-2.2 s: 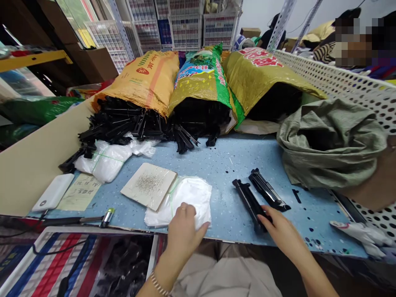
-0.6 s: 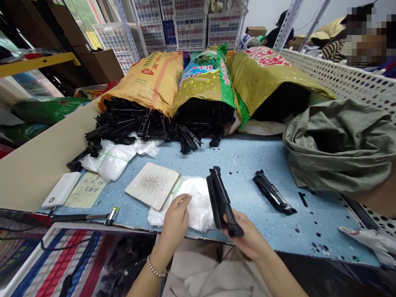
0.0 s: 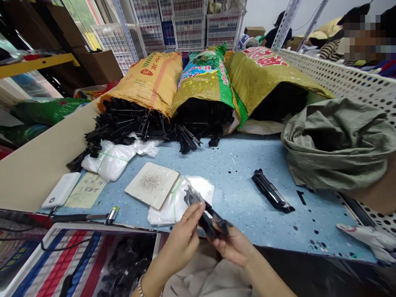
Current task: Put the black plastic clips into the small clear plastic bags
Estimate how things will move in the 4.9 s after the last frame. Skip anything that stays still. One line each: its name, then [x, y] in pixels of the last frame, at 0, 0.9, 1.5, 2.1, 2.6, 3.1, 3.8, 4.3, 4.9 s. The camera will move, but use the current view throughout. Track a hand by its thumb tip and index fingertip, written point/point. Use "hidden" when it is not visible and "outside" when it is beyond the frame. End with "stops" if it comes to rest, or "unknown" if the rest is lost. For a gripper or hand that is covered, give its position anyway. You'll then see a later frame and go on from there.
black plastic clip set: [272, 191] [262, 183] [254, 197] [228, 194] [211, 189] [226, 211] [202, 211] hidden hidden
right hand: [218, 222]/[209, 225] [258, 186]/[258, 178] [259, 203]/[261, 201] [232, 199]/[229, 197] [214, 196]/[212, 197] [228, 218]/[225, 221] [208, 218]/[205, 222] [209, 167]/[208, 163] [212, 173]/[215, 165]

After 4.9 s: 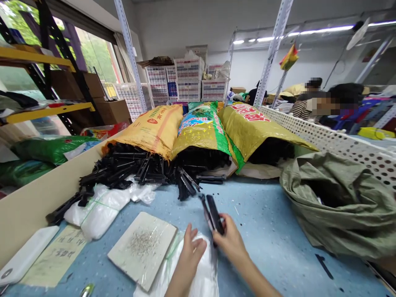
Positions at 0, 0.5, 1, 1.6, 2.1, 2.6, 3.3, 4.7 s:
black plastic clip set: [212, 216] [242, 283] [228, 257] outside [232, 290] [224, 266] [246, 260] [276, 286]
black plastic clip set: [210, 180] [210, 180] [210, 180] [210, 180] [210, 180] [210, 180] [210, 179] [243, 285]
left hand: [204, 244]/[200, 233] [232, 255]/[232, 264] [218, 241]/[221, 244] [226, 258]/[233, 279] [216, 246]/[223, 256] [222, 243]/[213, 236] [243, 265]/[236, 247] [234, 266]/[226, 245]
right hand: [215, 230]/[216, 218] [233, 238]/[233, 246] [234, 285]/outside outside outside [229, 292]/outside [220, 178]/[217, 180] [199, 189]/[199, 187]

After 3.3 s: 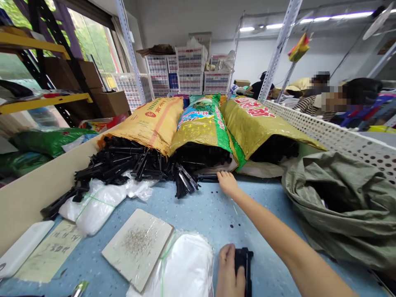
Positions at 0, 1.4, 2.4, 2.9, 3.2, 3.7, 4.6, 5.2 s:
black plastic clip set: [243, 271] outside stops
black plastic clip set: [209, 177] [239, 286] outside stops
black plastic clip set: [187, 177] [186, 179] [210, 268] [235, 292] outside stops
black plastic clip set: [179, 186] [179, 186] [179, 186] [177, 202] [185, 202] outside [210, 273] [235, 267]
left hand: [239, 267]/[233, 247] [230, 268]/[223, 246] [209, 241]/[216, 251] [224, 270]/[216, 247] [203, 249]/[195, 233] [234, 267]/[233, 259] [220, 262]/[208, 246] [236, 289]/[223, 252]
right hand: [219, 177]/[216, 178] [196, 188]/[197, 185] [225, 275]/[226, 275] [195, 205]/[186, 202] [188, 206]/[188, 210] [234, 256]/[234, 249] [250, 287]/[245, 279] [189, 179]/[192, 178]

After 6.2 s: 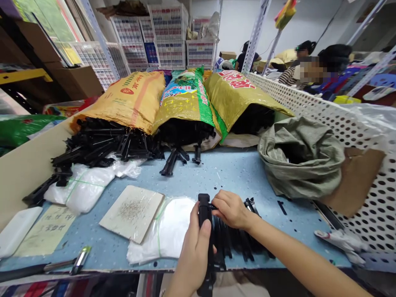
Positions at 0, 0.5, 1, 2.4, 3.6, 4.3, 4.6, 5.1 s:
black plastic clip set: [206, 239] [206, 243] [200, 247] [191, 237] [214, 221] [193, 216] [200, 219] [192, 240]
left hand: [206, 219]/[199, 203] [210, 223]/[197, 202] [204, 214]/[208, 212] [193, 222]/[184, 205] [183, 232]/[184, 240] [176, 231]/[177, 234] [161, 238]/[172, 227] [179, 273]/[195, 240]
right hand: [214, 215]/[212, 208] [215, 203]/[214, 221] [217, 218]/[219, 219] [201, 257]/[207, 273] [215, 241]/[209, 230] [196, 231]/[189, 230] [199, 242]/[196, 229] [202, 242]/[190, 268]

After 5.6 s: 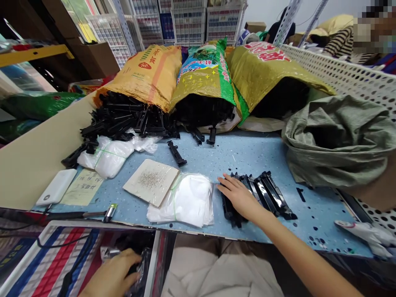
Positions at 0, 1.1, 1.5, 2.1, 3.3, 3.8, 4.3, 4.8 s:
black plastic clip set: [249, 190] [249, 190] [249, 190] [249, 190] [244, 196] [238, 202] [215, 179] [209, 180]
black plastic clip set: [231, 203] [208, 184] [208, 186] [206, 187] [128, 261] hidden hidden hidden
small clear plastic bag: [195, 199] [194, 201] [193, 201] [192, 201] [126, 260] hidden hidden hidden
left hand: [134, 278]/[144, 270] [199, 206]/[189, 207] [185, 200]/[181, 203] [180, 203]/[180, 206] [134, 279]/[151, 265] [198, 202]/[198, 207] [196, 202]/[191, 202] [171, 206]/[182, 203]
right hand: [229, 193]/[215, 190] [208, 190]/[203, 193] [209, 192]/[203, 195] [206, 192]/[200, 197] [250, 199]/[250, 189] [242, 205]/[238, 198] [216, 185]/[214, 187] [212, 189]/[209, 191]

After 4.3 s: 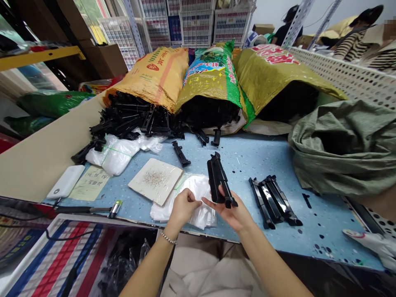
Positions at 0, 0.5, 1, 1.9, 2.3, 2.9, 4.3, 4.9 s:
black plastic clip set: [265, 202] [265, 202] [265, 202] [265, 202] [265, 202] [263, 199] [214, 182] [214, 185]
black plastic clip set: [220, 181] [213, 181] [213, 205] [227, 207] [215, 211] [132, 254] hidden hidden
small clear plastic bag: [198, 201] [195, 201] [196, 196] [201, 192] [209, 199] [130, 254] hidden hidden
left hand: [199, 203]/[193, 203] [174, 205]/[185, 203] [186, 221]/[198, 209] [187, 218]/[199, 201] [204, 237]/[219, 212] [138, 268]/[147, 261] [184, 204]/[186, 205] [188, 196]/[184, 194]
right hand: [220, 187]/[217, 189] [215, 190]/[213, 192] [215, 211]/[205, 214] [227, 219]/[213, 210] [217, 214]/[214, 210] [264, 204]/[263, 196] [213, 191]/[211, 188] [213, 194]/[211, 190]

